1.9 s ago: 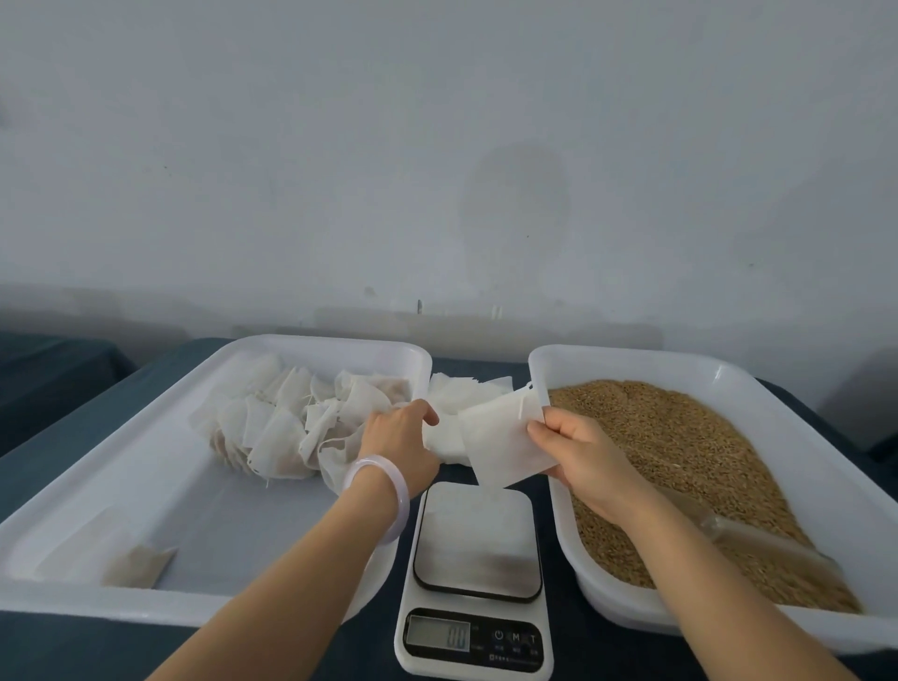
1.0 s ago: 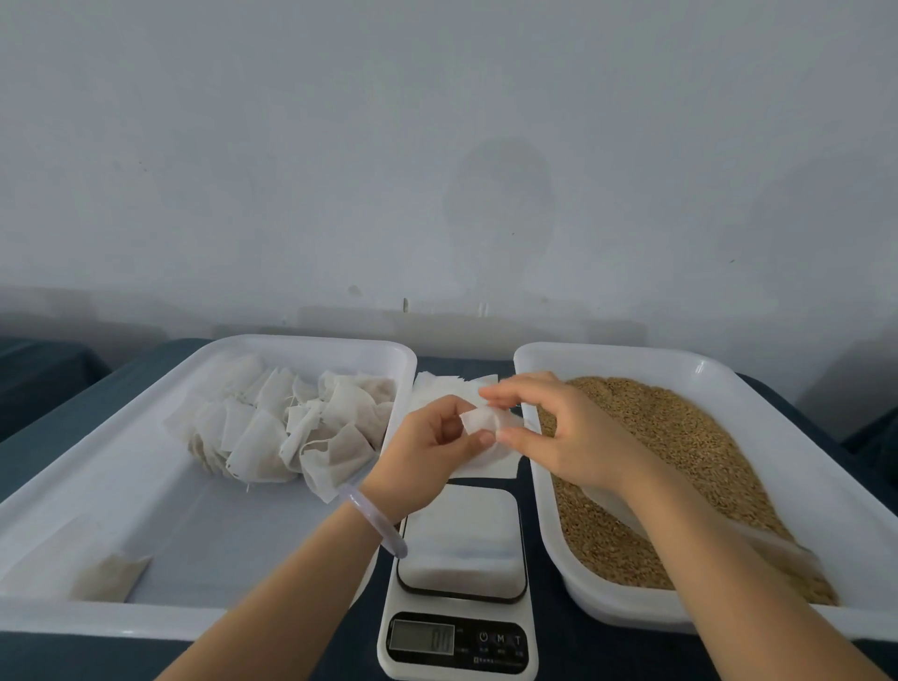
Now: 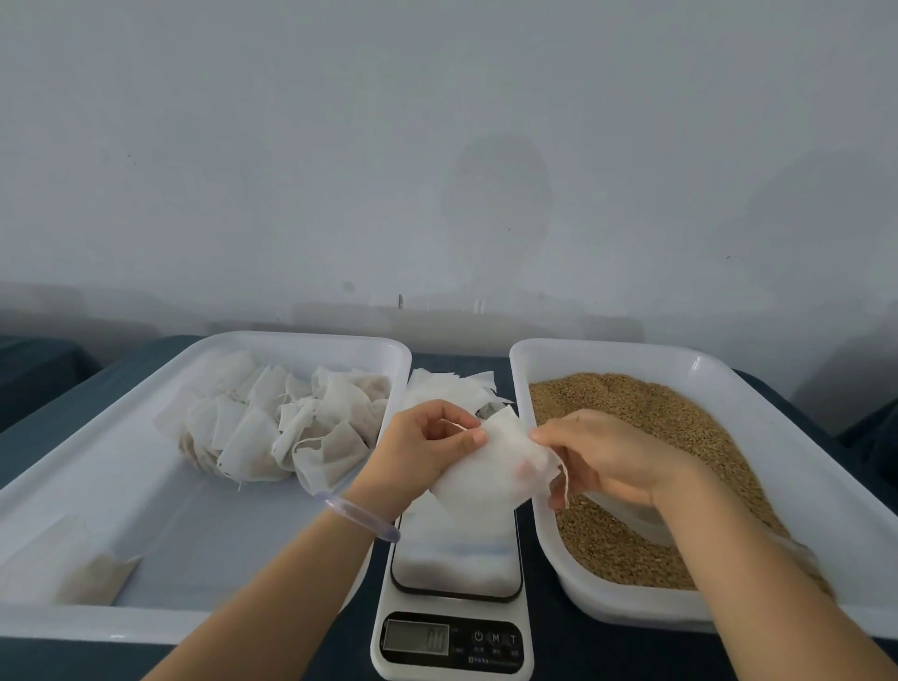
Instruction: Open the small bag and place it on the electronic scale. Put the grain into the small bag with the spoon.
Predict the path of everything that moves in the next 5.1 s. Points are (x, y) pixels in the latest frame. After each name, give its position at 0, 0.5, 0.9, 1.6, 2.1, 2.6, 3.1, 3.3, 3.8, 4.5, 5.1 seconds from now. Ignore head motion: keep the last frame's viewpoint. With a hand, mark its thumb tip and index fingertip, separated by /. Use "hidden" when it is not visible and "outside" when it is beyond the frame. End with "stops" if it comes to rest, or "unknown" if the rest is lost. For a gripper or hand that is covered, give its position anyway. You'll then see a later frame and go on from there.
small white drawstring bag: (494, 468) (483, 462) (502, 481) (491, 467) (493, 489) (505, 514) (498, 489) (491, 476) (521, 439) (588, 440) (619, 455)
clear plastic scoop: (654, 525) (654, 525) (654, 525) (654, 525) (654, 525) (654, 525) (679, 517) (674, 515) (643, 488) (733, 480) (764, 436)
left hand: (486, 434)/(478, 435) (476, 402)/(517, 447) (499, 443)/(508, 475) (497, 450)/(481, 462) (513, 543)/(523, 485) (531, 573)/(544, 526) (513, 532)/(517, 489) (511, 519)/(515, 469) (545, 483)/(532, 428) (611, 466)/(585, 430) (656, 487)/(626, 456)
right hand: (521, 440)/(520, 479) (499, 457)/(518, 460) (505, 455)/(529, 452) (500, 468)/(515, 463) (503, 497)/(517, 507) (521, 500)/(555, 517) (706, 537)/(688, 500) (716, 542)/(705, 513) (671, 483)/(653, 467) (788, 487)/(768, 456) (834, 423)/(807, 397)

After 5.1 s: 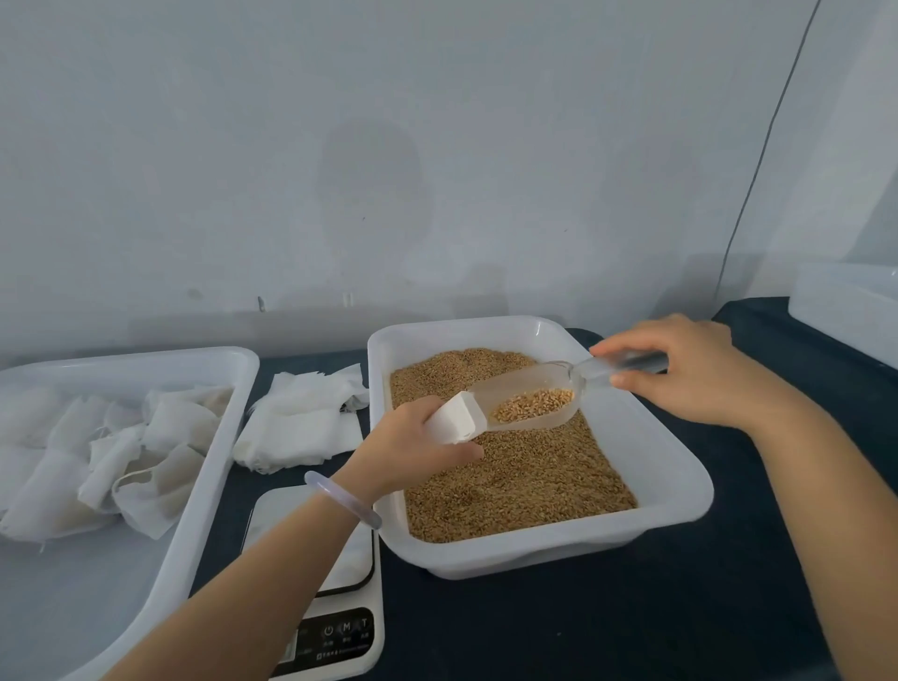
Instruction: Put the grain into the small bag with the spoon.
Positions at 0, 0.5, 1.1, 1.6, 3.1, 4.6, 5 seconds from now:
small white drawstring bag: (452, 424) (453, 426) (449, 420) (433, 416) (442, 434) stops
clear plastic scoop: (558, 385) (532, 368) (526, 353) (545, 343) (527, 371) (561, 392) (532, 366)
left hand: (483, 447)/(460, 424) (487, 444)/(462, 417) (491, 447)/(466, 403) (449, 442)/(444, 402) (464, 446)/(454, 418) stops
right hand: (603, 364)/(581, 345) (565, 332)/(538, 310) (568, 319)/(541, 296) (597, 328)/(578, 303) (572, 347)/(547, 321) (607, 387)/(590, 362) (585, 348)/(560, 323)

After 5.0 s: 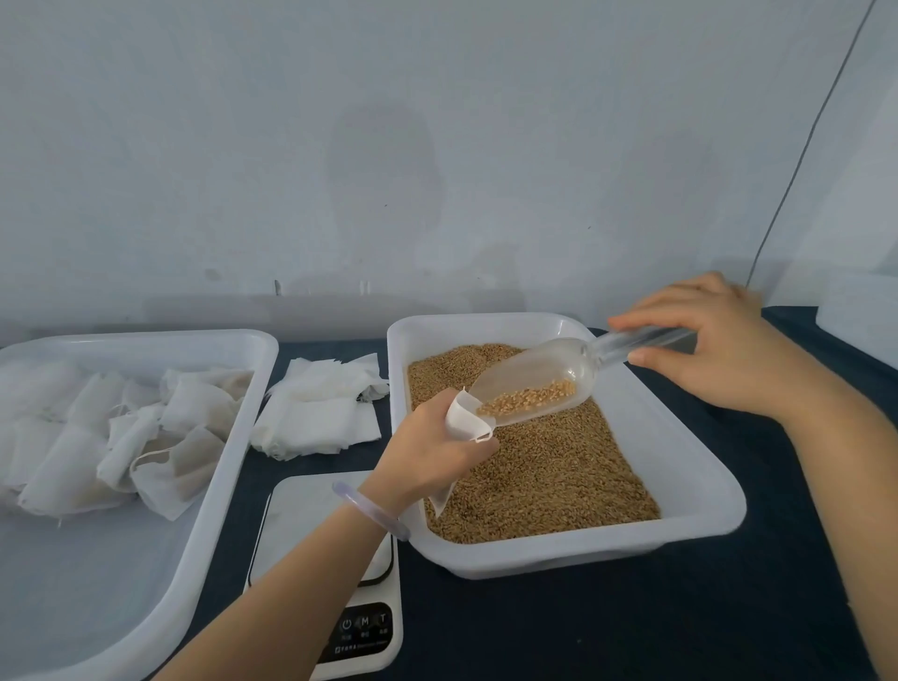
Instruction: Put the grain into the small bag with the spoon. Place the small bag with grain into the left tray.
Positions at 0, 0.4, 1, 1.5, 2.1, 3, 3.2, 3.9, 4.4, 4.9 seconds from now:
small white drawstring bag: (463, 428) (463, 428) (457, 422) (437, 419) (314, 449) (327, 510) (328, 511) (324, 501) (324, 503) (323, 494)
clear plastic scoop: (572, 366) (561, 360) (567, 432) (540, 473) stops
left hand: (496, 439)/(481, 416) (495, 440)/(482, 415) (481, 425)/(474, 419) (445, 383)/(440, 406) (309, 480)/(294, 448) (318, 499)/(306, 500) (319, 501)/(307, 506) (311, 483)/(329, 461) (319, 483)/(330, 462) (314, 463)/(320, 431)
right hand: (624, 349)/(601, 323) (613, 341)/(586, 310) (600, 433)/(588, 404) (437, 462)/(444, 400) (328, 447)/(329, 463) (344, 492)/(351, 506) (341, 491)/(337, 508) (313, 496)/(327, 488) (306, 503)/(325, 490) (324, 482)/(324, 437)

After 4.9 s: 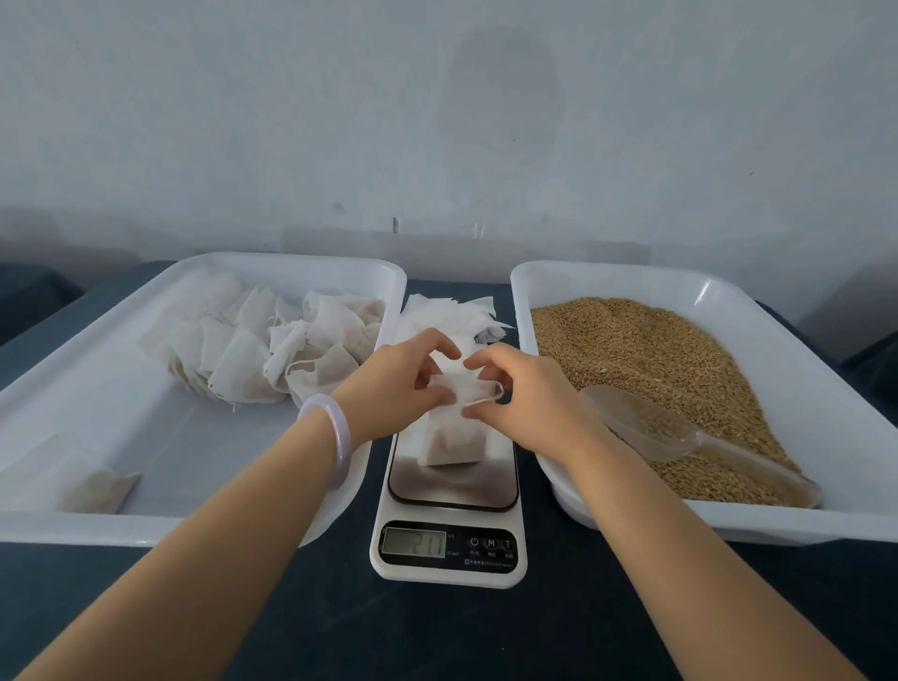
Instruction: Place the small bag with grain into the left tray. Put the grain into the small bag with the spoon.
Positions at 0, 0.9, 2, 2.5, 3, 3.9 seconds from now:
small white drawstring bag: (456, 420) (464, 387) (468, 385) (467, 383) (468, 366) (634, 373)
clear plastic scoop: (683, 440) (683, 440) (679, 428) (650, 380) (686, 374) (867, 331)
left hand: (449, 390)/(457, 360) (491, 400)/(505, 356) (477, 428)/(484, 407) (478, 424)/(482, 409) (491, 423)/(489, 399) (640, 403)/(628, 372)
right hand: (459, 409)/(460, 366) (462, 363)/(474, 354) (690, 445)/(690, 427) (661, 380)/(646, 363) (701, 383)/(689, 356) outside/(865, 281)

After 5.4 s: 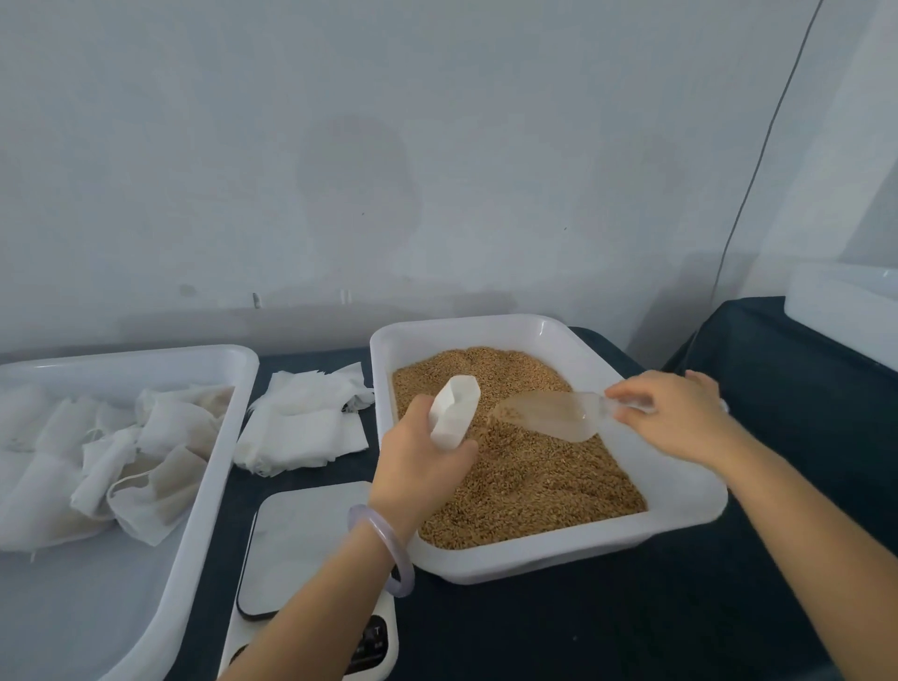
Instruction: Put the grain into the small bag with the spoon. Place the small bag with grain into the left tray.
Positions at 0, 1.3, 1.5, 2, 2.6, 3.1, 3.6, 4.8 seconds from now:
small white drawstring bag: (452, 416) (458, 418) (436, 410) (433, 425) (291, 493) (316, 512) stops
clear plastic scoop: (584, 413) (563, 359) (565, 394) (519, 481) stops
left hand: (471, 439)/(452, 422) (477, 445)/(458, 424) (478, 417)/(465, 421) (437, 380)/(467, 411) (289, 493)/(254, 509) (301, 507)/(273, 509) (314, 503)/(296, 508) (309, 500)/(304, 500)
right hand: (609, 397)/(597, 385) (595, 344)/(577, 331) (585, 407)/(575, 390) (469, 451)/(461, 416) (304, 489)/(338, 485) (304, 517)/(334, 512) (295, 538)/(315, 489) (295, 538)/(317, 502)

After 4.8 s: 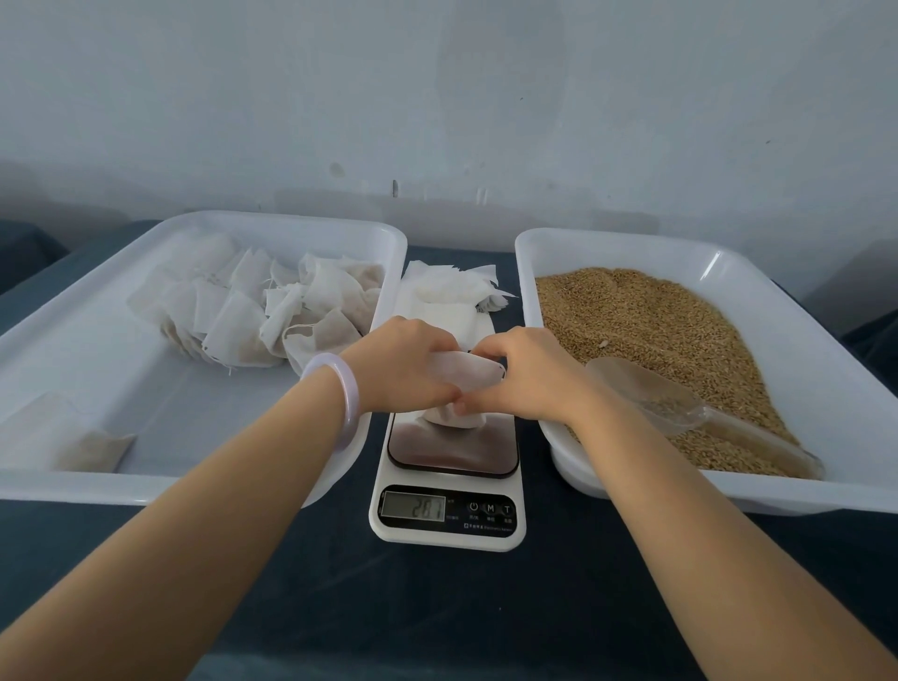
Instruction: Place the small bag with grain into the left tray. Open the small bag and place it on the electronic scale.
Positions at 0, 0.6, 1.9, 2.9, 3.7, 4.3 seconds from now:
small white drawstring bag: (462, 388) (462, 388) (596, 293) (631, 368) (487, 310) (461, 390)
left hand: (460, 378)/(452, 377) (459, 380)/(453, 383) (466, 302)/(461, 290) (463, 317)/(464, 303) (457, 303)/(459, 315) (450, 376)/(430, 384)
right hand: (446, 408)/(463, 382) (448, 409)/(468, 386) (572, 337)/(580, 331) (630, 392)/(641, 396) (455, 344)/(448, 303) (464, 383)/(491, 397)

